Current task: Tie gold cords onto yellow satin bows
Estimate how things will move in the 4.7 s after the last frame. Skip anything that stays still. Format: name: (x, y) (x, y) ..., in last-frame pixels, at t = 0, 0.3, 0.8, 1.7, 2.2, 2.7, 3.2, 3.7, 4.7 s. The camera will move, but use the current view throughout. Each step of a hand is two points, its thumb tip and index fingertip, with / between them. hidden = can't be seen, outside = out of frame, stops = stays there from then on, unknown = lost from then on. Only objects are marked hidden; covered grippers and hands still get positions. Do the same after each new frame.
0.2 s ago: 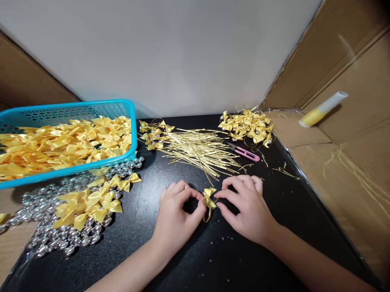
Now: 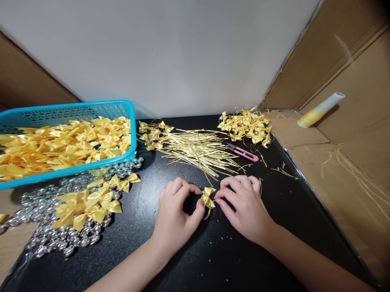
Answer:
yellow satin bow: (208, 197) (207, 197) (206, 198) (207, 193) (207, 190) (208, 188) (210, 189) (211, 188) (220, 203)
thin gold cord: (208, 213) (207, 212) (213, 201) (212, 202) (211, 202) (211, 205) (223, 192) stops
left hand: (200, 197)/(201, 198) (220, 239)/(222, 240) (233, 276)/(220, 218) (233, 270)/(218, 208) (228, 261)/(216, 204) (225, 252)/(216, 199) (208, 223)/(214, 208) (210, 198)/(218, 190) (217, 203)/(223, 200)
right hand: (218, 197)/(217, 202) (219, 195)/(218, 201) (221, 194)/(218, 200) (221, 202)/(218, 208) (220, 205)/(219, 212) (220, 206)/(217, 214) (230, 193)/(227, 198) (229, 189)/(227, 194) (233, 194)/(230, 200)

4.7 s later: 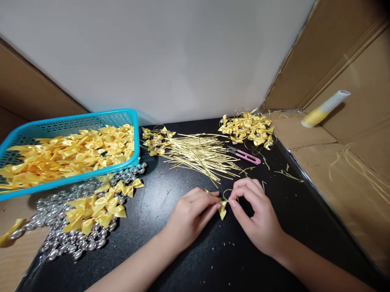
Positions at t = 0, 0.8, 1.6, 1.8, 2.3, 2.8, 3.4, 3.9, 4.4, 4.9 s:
yellow satin bow: (221, 208) (216, 202) (217, 203) (216, 202) (218, 201) (218, 202) (219, 201) (217, 198) (217, 200) (214, 193)
thin gold cord: (227, 195) (229, 199) (223, 221) (224, 221) (226, 218) (223, 212) (229, 196) (219, 212) (221, 207) (218, 210)
left hand: (219, 207)/(224, 204) (216, 206)/(219, 198) (210, 204)/(213, 199) (210, 201)/(209, 204) (212, 200)/(211, 204) (214, 198)/(211, 200) (217, 199)/(213, 204) (218, 205)/(216, 209) (210, 200)/(212, 203) (210, 199)/(212, 199)
right hand: (234, 199)/(232, 204) (238, 199)/(239, 206) (225, 202)/(222, 205) (226, 201)/(223, 205) (225, 200)/(223, 204) (226, 200)/(223, 204) (226, 210)/(222, 215) (222, 204)/(220, 207) (227, 200)/(225, 204) (213, 206)/(213, 209)

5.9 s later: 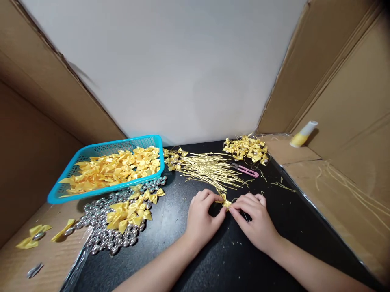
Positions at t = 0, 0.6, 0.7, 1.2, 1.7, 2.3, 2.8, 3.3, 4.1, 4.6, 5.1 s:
yellow satin bow: (225, 201) (225, 203) (225, 203) (226, 202) (226, 202) (226, 210) (223, 213) (225, 214) (226, 202) (225, 201) (223, 197)
thin gold cord: (239, 211) (237, 206) (237, 206) (236, 204) (235, 206) (229, 220) (226, 221) (228, 220) (234, 212) (234, 216) (229, 211)
left hand: (224, 207)/(224, 205) (223, 205)/(226, 206) (223, 205)/(225, 205) (221, 205)/(222, 203) (218, 199)/(219, 191) (223, 199)/(228, 191) (225, 200)/(224, 204) (226, 208)/(228, 208) (225, 199)/(222, 204) (224, 200)/(225, 194) (221, 197)/(221, 193)
right hand: (231, 207)/(230, 215) (233, 209)/(235, 219) (233, 208)/(236, 218) (233, 208)/(236, 219) (236, 206)/(239, 217) (231, 206)/(229, 207) (229, 213)/(226, 214) (232, 213)/(230, 218) (226, 212)/(229, 211) (221, 218)/(226, 215) (225, 215)/(225, 214)

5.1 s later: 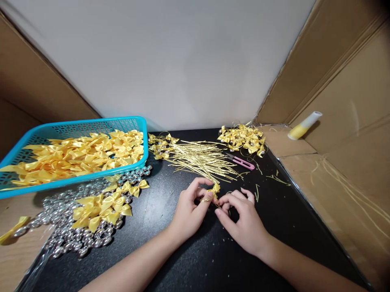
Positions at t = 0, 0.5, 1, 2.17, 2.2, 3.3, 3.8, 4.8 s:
yellow satin bow: (215, 191) (214, 199) (212, 196) (215, 198) (215, 198) (217, 211) (216, 210) (218, 217)
thin gold cord: (221, 205) (222, 203) (221, 202) (219, 194) (219, 194) (231, 190) (238, 187) (238, 190)
left hand: (213, 192)/(214, 186) (214, 196)/(210, 193) (206, 207)/(207, 209) (214, 192)/(218, 192) (214, 192)/(218, 192) (219, 203)/(219, 208) (217, 204)/(219, 206) (216, 199)/(216, 190)
right hand: (216, 210)/(216, 209) (223, 203)/(226, 218) (222, 204)/(229, 221) (219, 203)/(224, 218) (219, 203)/(224, 218) (236, 175)/(245, 192) (261, 166)/(269, 184) (254, 173)/(256, 184)

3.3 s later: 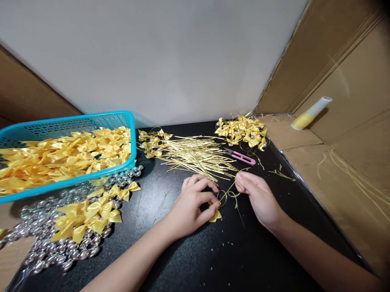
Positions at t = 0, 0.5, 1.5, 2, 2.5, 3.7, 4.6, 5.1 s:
yellow satin bow: (215, 213) (214, 212) (217, 219) (217, 226) (209, 177) hidden (210, 125) (215, 128)
thin gold cord: (230, 190) (237, 187) (238, 189) (236, 187) (217, 182) hidden hidden (222, 230)
left hand: (217, 204)/(218, 210) (215, 205)/(217, 207) (214, 200)/(214, 190) (215, 211)/(215, 214) (205, 181)/(212, 180) unknown
right hand: (235, 174)/(245, 192) (264, 163)/(273, 183) (255, 170)/(258, 183) (220, 227)/(227, 231) (222, 182)/(213, 185) unknown

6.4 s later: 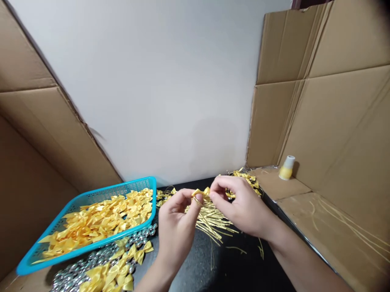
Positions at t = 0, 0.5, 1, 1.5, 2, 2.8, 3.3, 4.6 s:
yellow satin bow: (202, 195) (203, 194) (209, 200) (215, 205) (224, 220) (229, 231) stops
thin gold cord: (211, 251) (214, 251) (213, 250) (212, 252) (207, 255) (204, 262) (204, 264) hidden
pink thread snips: hidden (237, 209) (241, 199) (249, 208) (246, 207) (247, 216) (247, 220) (244, 222)
left hand: (202, 194)/(202, 200) (206, 192)/(206, 197) (208, 196)/(207, 205) (216, 199)/(213, 209) (222, 207)/(219, 227) (224, 218)/(232, 214) (226, 229)/(227, 212) (222, 231)/(227, 229)
right hand: (211, 193)/(216, 205) (239, 206)/(242, 204) (246, 202)/(244, 203) (245, 213)/(237, 192) (242, 210)/(242, 202) (244, 217)/(244, 210) (246, 220)/(249, 217) (245, 219)/(257, 227)

